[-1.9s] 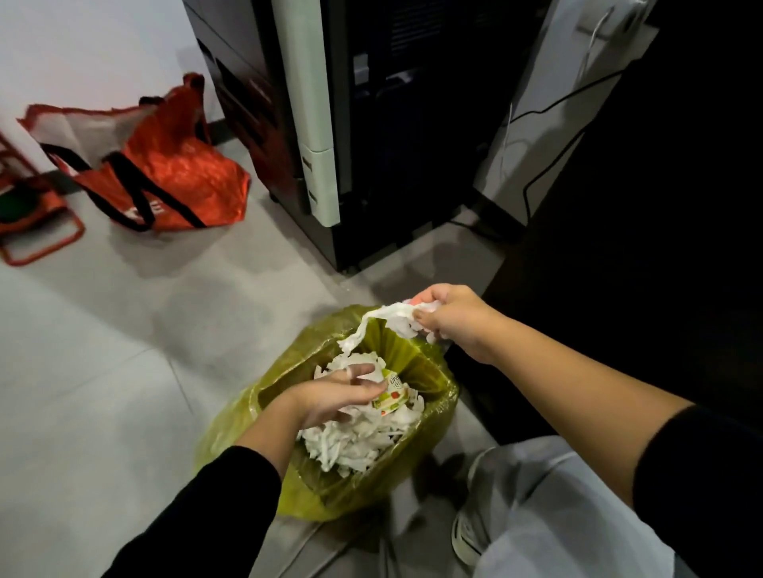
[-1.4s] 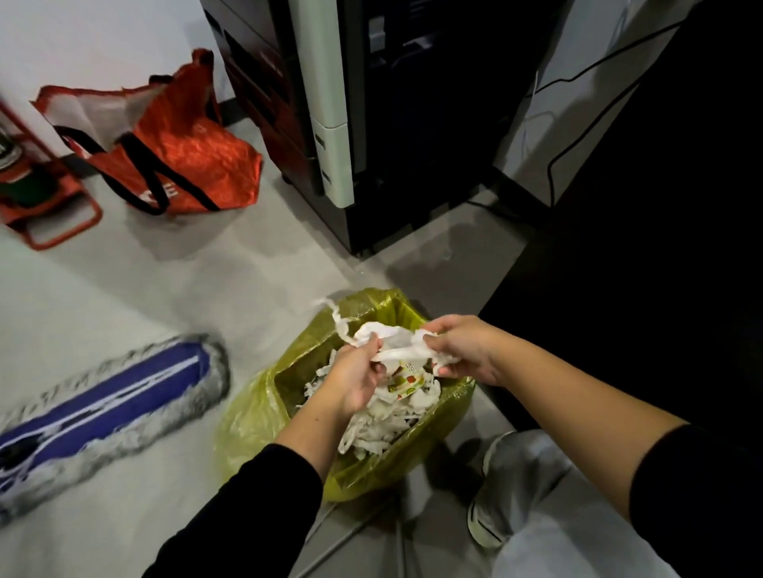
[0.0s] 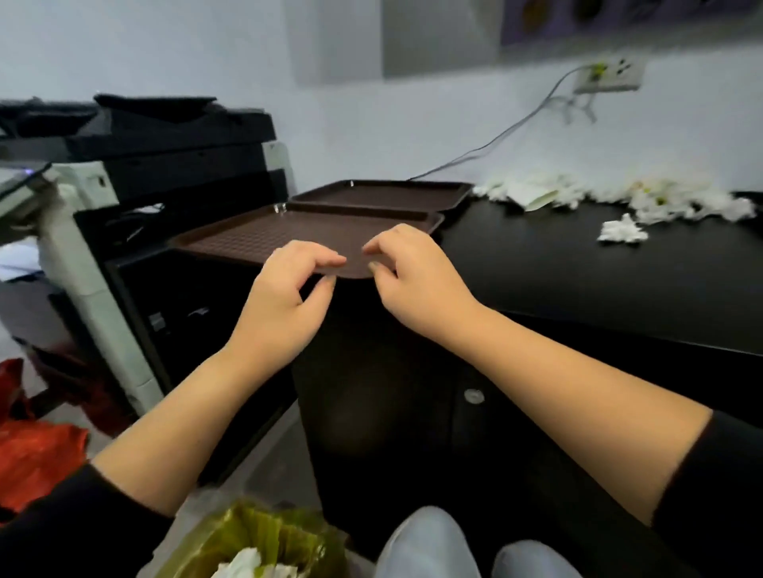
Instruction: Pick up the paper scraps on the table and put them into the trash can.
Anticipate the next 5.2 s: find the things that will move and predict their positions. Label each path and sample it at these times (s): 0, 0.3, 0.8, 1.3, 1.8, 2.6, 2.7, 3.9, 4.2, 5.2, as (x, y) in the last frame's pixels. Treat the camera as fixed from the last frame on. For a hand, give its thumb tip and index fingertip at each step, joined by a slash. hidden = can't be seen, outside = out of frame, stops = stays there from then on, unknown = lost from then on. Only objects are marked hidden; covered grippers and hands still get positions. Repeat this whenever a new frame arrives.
crumpled white tissue wad: (621, 231) (621, 231) (621, 231) (638, 231) (573, 172) (202, 280) (185, 318) hidden hidden hidden
small crumpled white tissue: hidden hidden (581, 189) (580, 212) (533, 114) (121, 282) (116, 351) hidden hidden hidden
left hand: (329, 279)/(344, 260) (490, 209)/(500, 192) (599, 210)/(599, 190) (574, 211)/(587, 208) (546, 122)/(558, 102) (110, 278)/(120, 265) (112, 353)/(126, 338) (105, 565)/(138, 533) (112, 506)/(130, 492) (416, 180)/(429, 160)
right hand: (373, 261)/(363, 246) (534, 203)/(530, 186) (623, 216)/(642, 191) (652, 253)/(642, 235) (581, 164)/(572, 168) (188, 255)/(183, 265) (173, 299)/(169, 308) (232, 456)/(236, 482) (230, 440)/(232, 448) (460, 149)/(448, 149)

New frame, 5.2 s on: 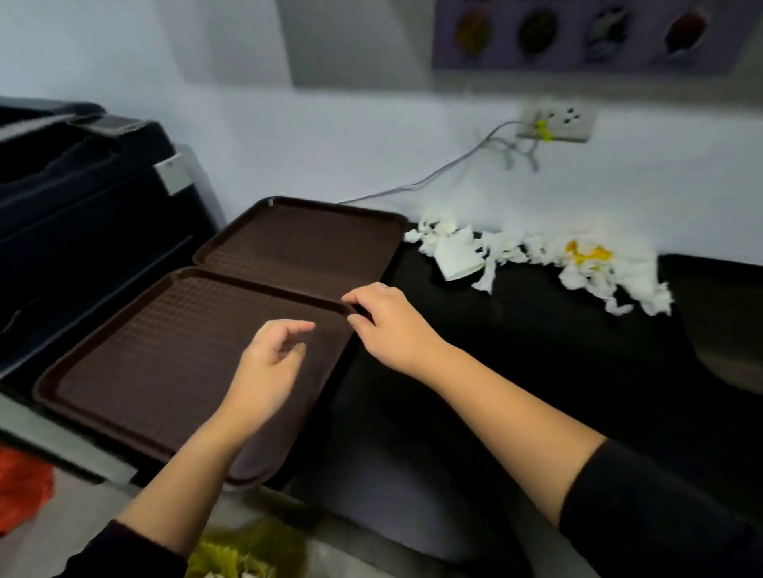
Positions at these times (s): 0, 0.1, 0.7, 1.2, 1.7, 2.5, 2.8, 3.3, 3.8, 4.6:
flattened white paper cup: (458, 257) (458, 257) (458, 257) (462, 271) (411, 276) (120, 399) (51, 548) outside outside outside
torn white tissue strip: (488, 272) (488, 272) (488, 272) (492, 272) (480, 262) (168, 387) (25, 535) (130, 573) (176, 561) outside
left hand: (303, 346)/(316, 324) (357, 337)/(373, 319) (455, 258)/(443, 245) (473, 265)/(460, 240) (428, 264)/(411, 245) (57, 396)/(96, 396) outside outside outside outside
right hand: (350, 314)/(342, 296) (410, 306)/(402, 288) (499, 269)/(502, 247) (506, 271)/(493, 269) (508, 261)/(486, 255) (185, 382)/(159, 380) (34, 517)/(3, 522) (129, 562)/(116, 563) (174, 551)/(165, 553) outside

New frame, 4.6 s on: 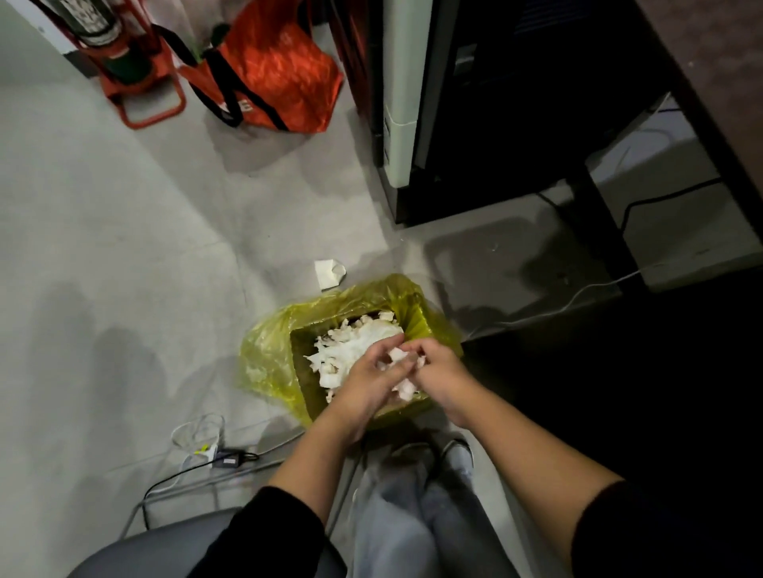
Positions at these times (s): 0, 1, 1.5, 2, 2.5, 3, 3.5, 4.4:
flattened white paper cup: (329, 274) (329, 274) (329, 274) (338, 273) (330, 258) (344, 335) (351, 343) hidden
left hand: (416, 355)/(412, 339) (307, 328)/(310, 322) (318, 279)/(316, 270) (338, 277)/(335, 263) (324, 250)/(323, 247) (311, 333)/(311, 321) (292, 328)/(297, 306) unknown
right hand: (402, 365)/(396, 347) (373, 320)/(370, 313) (362, 275)/(358, 270) (358, 272)/(353, 267) (349, 260)/(349, 252) (357, 331)/(359, 334) (359, 318)/(365, 294) unknown

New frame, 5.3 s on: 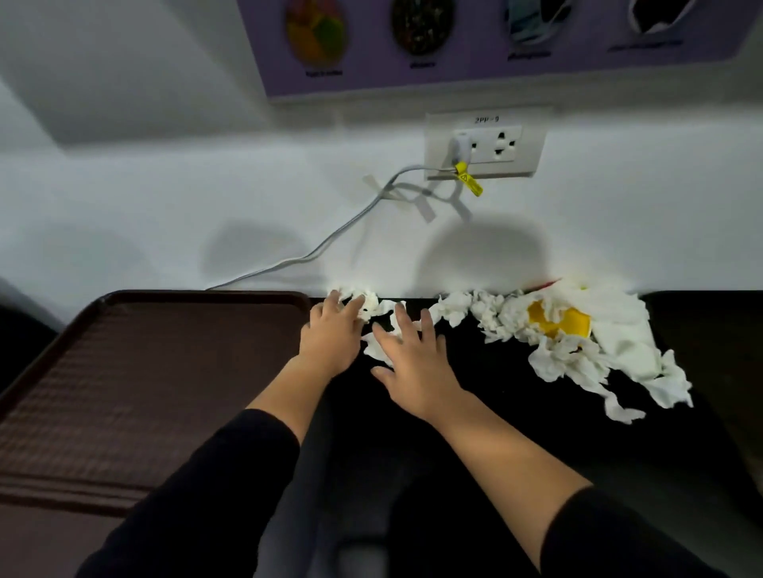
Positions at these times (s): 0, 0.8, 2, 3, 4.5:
twisted white tissue scraps: (360, 303) (339, 354) outside hidden hidden
ragged white tissue piece: (384, 343) (405, 394) outside outside hidden
left hand: (360, 319)/(360, 293) (320, 373)/(325, 368) outside outside outside
right hand: (378, 364)/(377, 320) (446, 409)/(413, 390) outside outside outside

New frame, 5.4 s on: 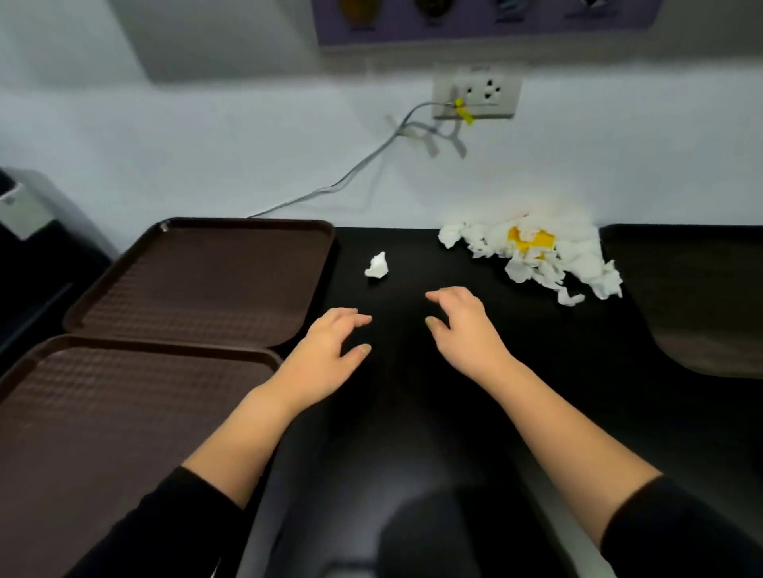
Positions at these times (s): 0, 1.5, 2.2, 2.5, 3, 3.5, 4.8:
small white paper scrap: (377, 266) (329, 300) outside outside outside hidden hidden
crumpled white tissue clump: (479, 237) (366, 282) outside outside outside outside hidden
left hand: (366, 346)/(371, 315) (322, 313)/(333, 296) outside/(3, 475) outside outside outside outside
right hand: (428, 316)/(426, 290) (382, 302)/(357, 286) (51, 473)/outside outside outside outside outside

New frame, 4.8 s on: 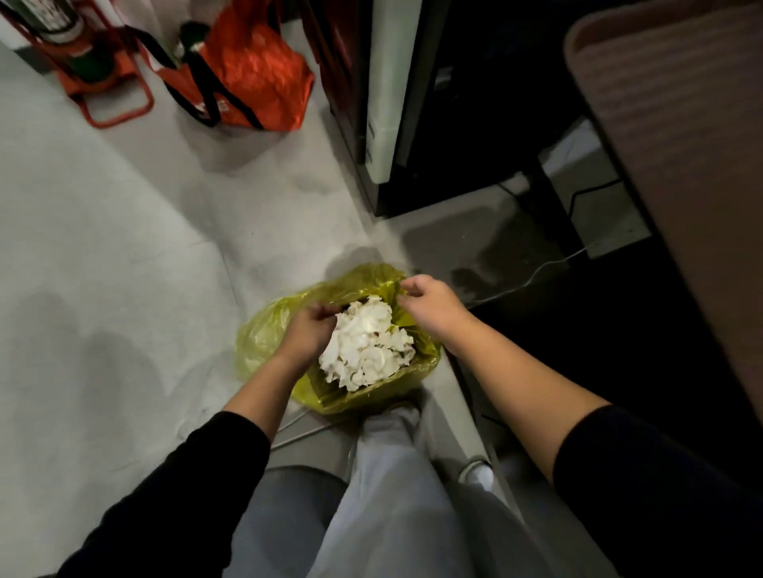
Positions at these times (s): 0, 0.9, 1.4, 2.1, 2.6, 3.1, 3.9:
pair of small white tissue scraps: outside outside outside outside outside outside (371, 297)
bunch of ragged white tissue scraps: outside outside outside outside outside outside (483, 288)
left hand: (333, 320)/(340, 311) outside outside outside outside outside (345, 295)/(357, 296)
right hand: (395, 295)/(397, 282) outside outside outside outside outside (477, 344)/(440, 329)

